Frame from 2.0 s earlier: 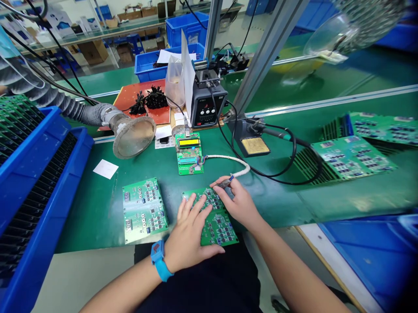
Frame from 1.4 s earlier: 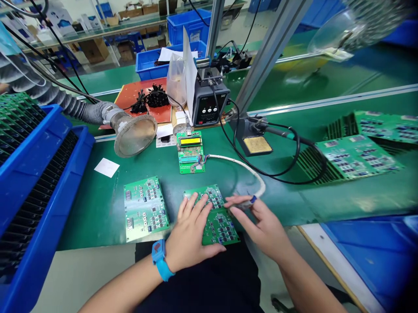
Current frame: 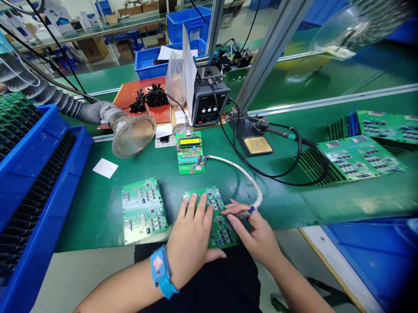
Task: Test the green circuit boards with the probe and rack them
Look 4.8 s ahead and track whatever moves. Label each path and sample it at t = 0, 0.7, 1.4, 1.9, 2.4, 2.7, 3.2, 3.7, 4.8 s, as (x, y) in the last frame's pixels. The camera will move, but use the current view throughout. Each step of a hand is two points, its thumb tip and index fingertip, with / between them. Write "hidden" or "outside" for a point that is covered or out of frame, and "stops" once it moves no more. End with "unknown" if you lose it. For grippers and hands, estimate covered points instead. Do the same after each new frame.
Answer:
test probe with white cable: (243, 214) (243, 213) (243, 213) (244, 213) (250, 206) (230, 186) (223, 185) stops
green circuit board: (210, 218) (210, 218) (210, 218) (210, 218) (207, 222) (148, 208) (144, 211) stops
left hand: (227, 259)/(214, 206) (223, 264)/(211, 206) (222, 264)/(211, 206) (223, 265)/(211, 204) (211, 271)/(209, 199) (152, 243)/(152, 187) (219, 251)/(217, 219) (216, 245)/(211, 207) (217, 246)/(219, 241)
right hand: (229, 215)/(228, 213) (232, 215)/(228, 213) (231, 215)/(228, 213) (230, 216)/(228, 214) (237, 203)/(235, 201) (220, 187)/(219, 184) (215, 189)/(214, 186) stops

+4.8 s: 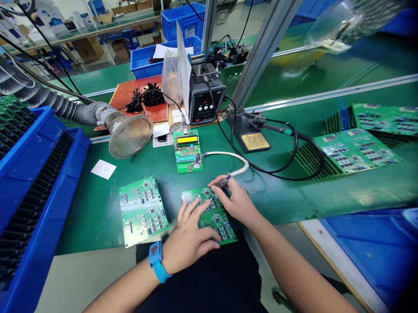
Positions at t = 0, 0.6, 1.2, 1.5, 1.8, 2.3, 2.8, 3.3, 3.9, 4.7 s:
test probe with white cable: (222, 183) (222, 183) (234, 192) (239, 208) (238, 211) (238, 212) (238, 212) (238, 212) (239, 213) (249, 199)
green circuit board: (208, 217) (208, 217) (208, 217) (208, 217) (208, 217) (208, 217) (208, 217) (208, 217) (208, 217) (200, 221)
left hand: (216, 243)/(218, 239) (217, 247)/(212, 228) stops
right hand: (213, 185)/(212, 184) (213, 186)/(212, 184) (222, 194)/(220, 190) (228, 211)/(224, 209) (227, 213)/(224, 210) (226, 214)/(224, 212) (226, 213)/(223, 211) (227, 214)/(224, 213) (227, 214)/(224, 213) (238, 197)/(237, 195)

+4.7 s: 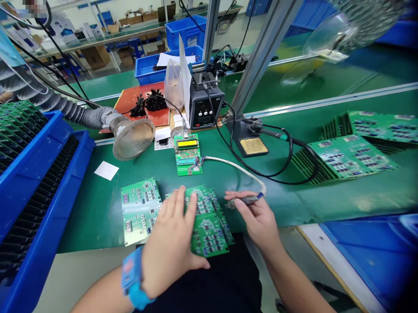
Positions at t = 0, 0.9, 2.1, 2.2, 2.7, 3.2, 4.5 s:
test probe with white cable: (246, 201) (223, 188) (223, 188) (223, 189) (223, 188) (223, 188) (238, 213)
green circuit board: (199, 222) (142, 210) stops
left hand: (201, 266)/(193, 193) (213, 256)/(207, 207) (219, 259)/(206, 207) (218, 259)/(206, 207) (218, 254)/(218, 241) stops
right hand: (235, 198)/(234, 197) (214, 190)/(212, 188) (214, 190)/(213, 189) (214, 190)/(213, 189) (213, 191)/(213, 189) (213, 190)/(213, 189) (227, 214)/(223, 211)

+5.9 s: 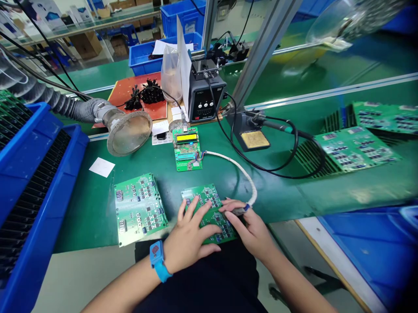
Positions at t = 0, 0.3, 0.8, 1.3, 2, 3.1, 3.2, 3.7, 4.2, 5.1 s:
test probe with white cable: (239, 210) (239, 211) (239, 211) (239, 212) (239, 211) (224, 184) stops
left hand: (218, 249)/(220, 230) (218, 254)/(208, 201) (221, 255)/(207, 198) unknown
right hand: (228, 213)/(224, 211) (227, 212)/(224, 211) (227, 212)/(223, 211) (227, 212)/(224, 211) (227, 212)/(223, 211) (215, 185)/(214, 184) stops

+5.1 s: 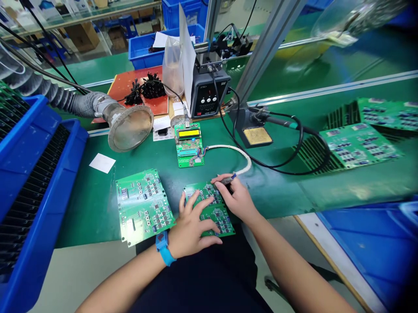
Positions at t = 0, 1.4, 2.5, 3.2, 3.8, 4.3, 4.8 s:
test probe with white cable: (227, 181) (230, 182) (238, 209) stops
left hand: (221, 241)/(217, 232) (222, 244)/(211, 200) (221, 243)/(210, 201) (221, 244)/(210, 201) (221, 243)/(210, 200) (223, 246)/(210, 197) (222, 246)/(209, 196)
right hand: (217, 182)/(215, 181) (221, 185)/(219, 184) (226, 209)/(225, 208) stops

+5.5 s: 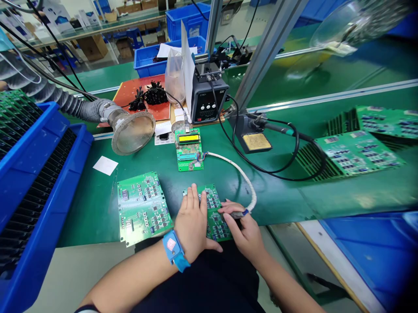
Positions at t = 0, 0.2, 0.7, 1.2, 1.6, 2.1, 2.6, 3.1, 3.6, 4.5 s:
test probe with white cable: (238, 215) (245, 213) (226, 185) (221, 188) stops
green circuit board: (208, 214) (208, 215) (147, 207) (146, 204) (145, 205) (139, 205) stops
left hand: (218, 252)/(204, 192) (220, 253)/(206, 192) (154, 237)/(150, 181) (151, 230)/(143, 181) (148, 234)/(145, 177) (155, 240)/(145, 181) (211, 237)/(214, 229) (213, 238)/(217, 234) (208, 226)/(208, 213) (199, 219)/(207, 204)
right hand: (226, 214)/(222, 213) (233, 211)/(230, 211) (217, 186)/(215, 184) (212, 189)/(212, 188) stops

